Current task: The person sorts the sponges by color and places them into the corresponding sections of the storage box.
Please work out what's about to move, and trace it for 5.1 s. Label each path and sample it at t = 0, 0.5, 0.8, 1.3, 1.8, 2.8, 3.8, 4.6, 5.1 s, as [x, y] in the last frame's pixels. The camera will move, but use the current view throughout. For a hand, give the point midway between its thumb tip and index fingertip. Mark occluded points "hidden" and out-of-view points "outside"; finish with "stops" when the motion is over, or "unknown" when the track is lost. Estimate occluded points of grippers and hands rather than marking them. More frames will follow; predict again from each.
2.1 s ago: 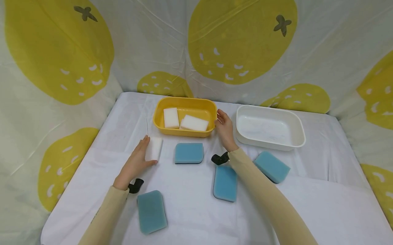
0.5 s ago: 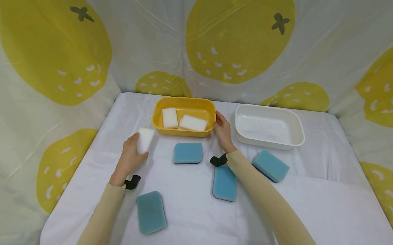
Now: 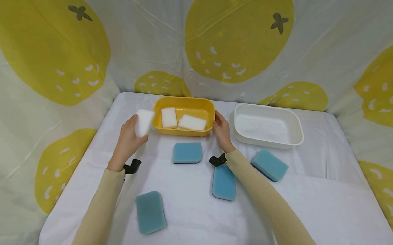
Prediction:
white sponge: [144, 122] [160, 112] [165, 110] [168, 108] [170, 110] [171, 114] stops
left hand: [144, 126] [159, 115] [164, 112] [168, 111] [171, 113] [174, 115] [175, 129] [177, 144] [177, 149]

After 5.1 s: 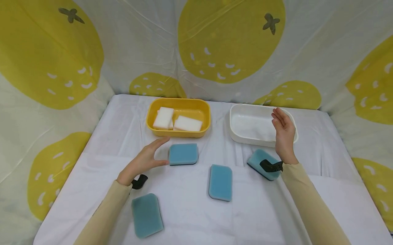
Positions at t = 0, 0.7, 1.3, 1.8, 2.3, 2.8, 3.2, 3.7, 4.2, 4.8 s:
blue sponge: [183, 154] [183, 154] [183, 154] [183, 154] [191, 152] [205, 141] [217, 135] [232, 128] [243, 123] [250, 124]
left hand: [173, 150] [176, 153] [177, 154] [178, 154] [184, 151] [198, 141] [210, 134] [225, 126] [238, 120] [246, 121]
right hand: [281, 113] [308, 123] [305, 126] stops

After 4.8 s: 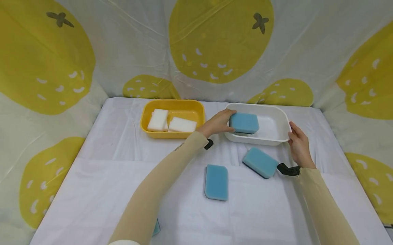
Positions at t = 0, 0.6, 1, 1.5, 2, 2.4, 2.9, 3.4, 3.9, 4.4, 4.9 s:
left hand: [240, 120] [241, 122] [242, 124] [242, 121] [237, 124] [234, 135] [243, 148] [255, 154] stops

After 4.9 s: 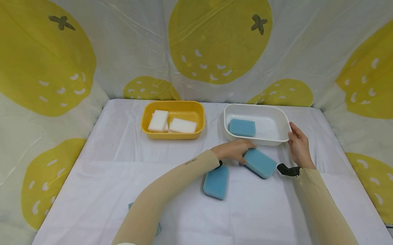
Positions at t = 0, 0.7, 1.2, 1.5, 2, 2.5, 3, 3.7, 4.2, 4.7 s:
blue sponge: [260, 163] [258, 161] [262, 155] [263, 145] [260, 129] [254, 118] [245, 114] [242, 114] stops
left hand: [257, 156] [255, 154] [257, 148] [257, 138] [255, 124] [250, 115] [242, 112] [239, 111] [238, 110] [226, 119]

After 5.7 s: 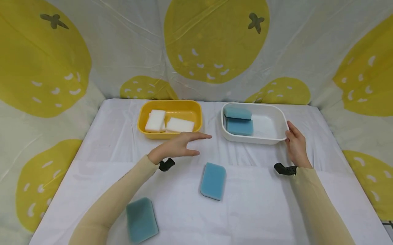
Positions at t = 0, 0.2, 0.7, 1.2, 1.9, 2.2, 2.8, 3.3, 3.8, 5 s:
blue sponge: [213, 181] [213, 181] [213, 181] [213, 181] [213, 182] [217, 178] [227, 161] [239, 137] [244, 124] [243, 126]
left hand: [210, 146] [211, 155] [215, 169] [220, 173] [218, 171] [221, 168] [228, 151] [238, 130] [241, 119] [241, 123]

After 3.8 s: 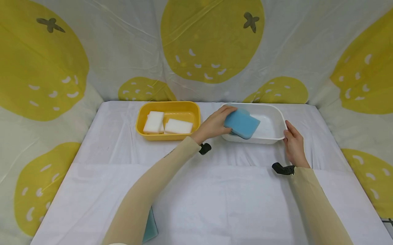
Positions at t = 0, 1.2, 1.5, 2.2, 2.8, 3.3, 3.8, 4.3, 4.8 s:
blue sponge: [150, 227] [150, 227] [150, 227] [150, 227] [150, 227] [150, 227] [150, 227] [150, 227] [141, 225]
left hand: [238, 118] [239, 123] [240, 123] [229, 125] [190, 141] [161, 172] [153, 207] [149, 220] [152, 220]

